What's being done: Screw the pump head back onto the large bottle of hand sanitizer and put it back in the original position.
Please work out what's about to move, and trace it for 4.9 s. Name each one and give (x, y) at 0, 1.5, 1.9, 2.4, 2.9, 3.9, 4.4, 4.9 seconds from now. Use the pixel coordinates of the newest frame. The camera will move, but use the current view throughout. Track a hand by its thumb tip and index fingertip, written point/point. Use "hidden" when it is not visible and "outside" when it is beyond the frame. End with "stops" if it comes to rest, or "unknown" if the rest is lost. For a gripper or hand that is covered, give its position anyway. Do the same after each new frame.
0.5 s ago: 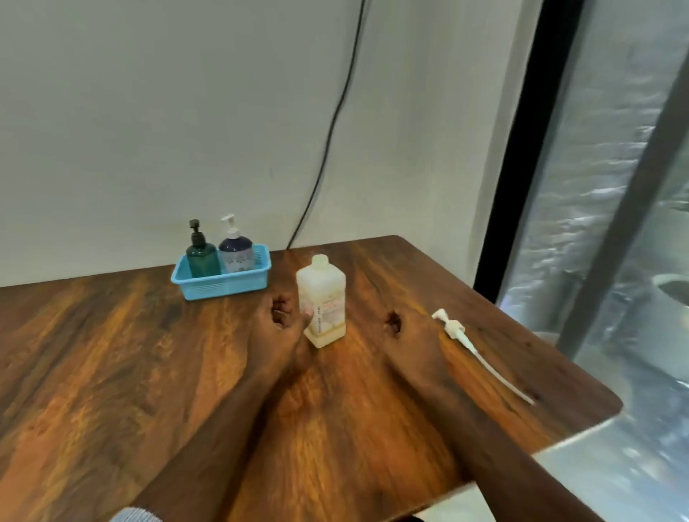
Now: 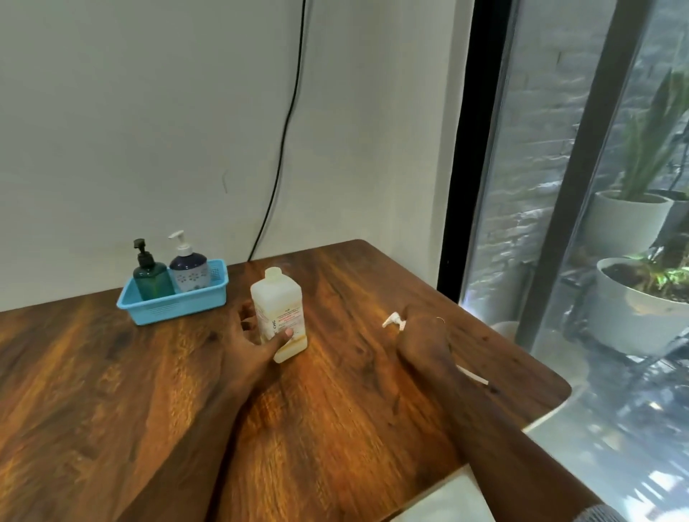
large translucent sanitizer bottle: (279, 315) (245, 304) (263, 316) stops
white pump head with tube: (402, 324) (272, 244) (273, 260) (264, 261) stops
left hand: (292, 331)/(251, 304) (255, 325)/(222, 293) (270, 326)/(248, 297) stops
right hand: (398, 327)/(398, 316) (269, 254)/(283, 242) (273, 274)/(282, 259) (265, 274)/(277, 256) (272, 270)/(276, 251) (265, 272)/(271, 262) (266, 273)/(276, 260) (264, 276)/(277, 260)

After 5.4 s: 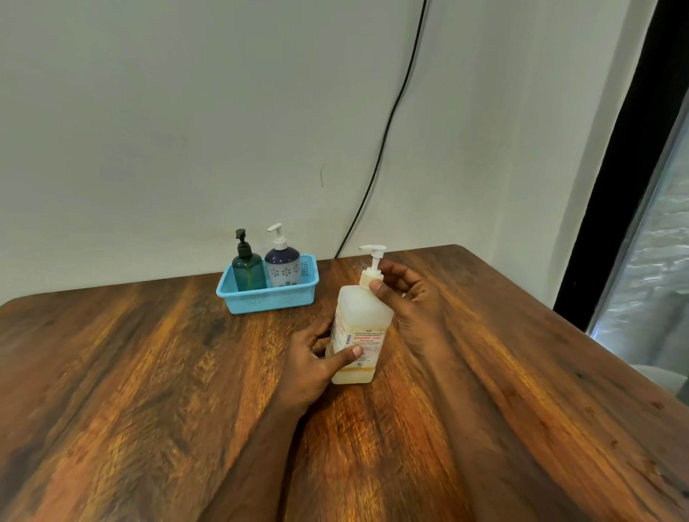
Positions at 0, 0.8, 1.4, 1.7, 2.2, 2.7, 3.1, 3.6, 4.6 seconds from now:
large translucent sanitizer bottle: (358, 334) (357, 333) (360, 335) (359, 333) (355, 336) (356, 335) (352, 331) (344, 334) (453, 263)
white pump head with tube: (372, 271) (367, 272) (374, 272) (377, 271) (376, 273) (380, 275) (372, 271) (352, 267) (460, 221)
left hand: (362, 348)/(350, 311) (358, 349)/(346, 312) (361, 351)/(349, 314) (368, 346)/(348, 307) (358, 350)/(343, 317) (365, 345)/(342, 307) (354, 338)/(338, 308) (321, 326)/(336, 320) (391, 278)/(387, 272)
right hand: (372, 285)/(377, 265) (367, 282)/(371, 266) (368, 278)/(365, 263) (367, 276)/(370, 266) (367, 278)/(365, 262) (370, 279)/(372, 270) (356, 286)/(375, 263) (350, 347)/(351, 302) (442, 270)/(458, 249)

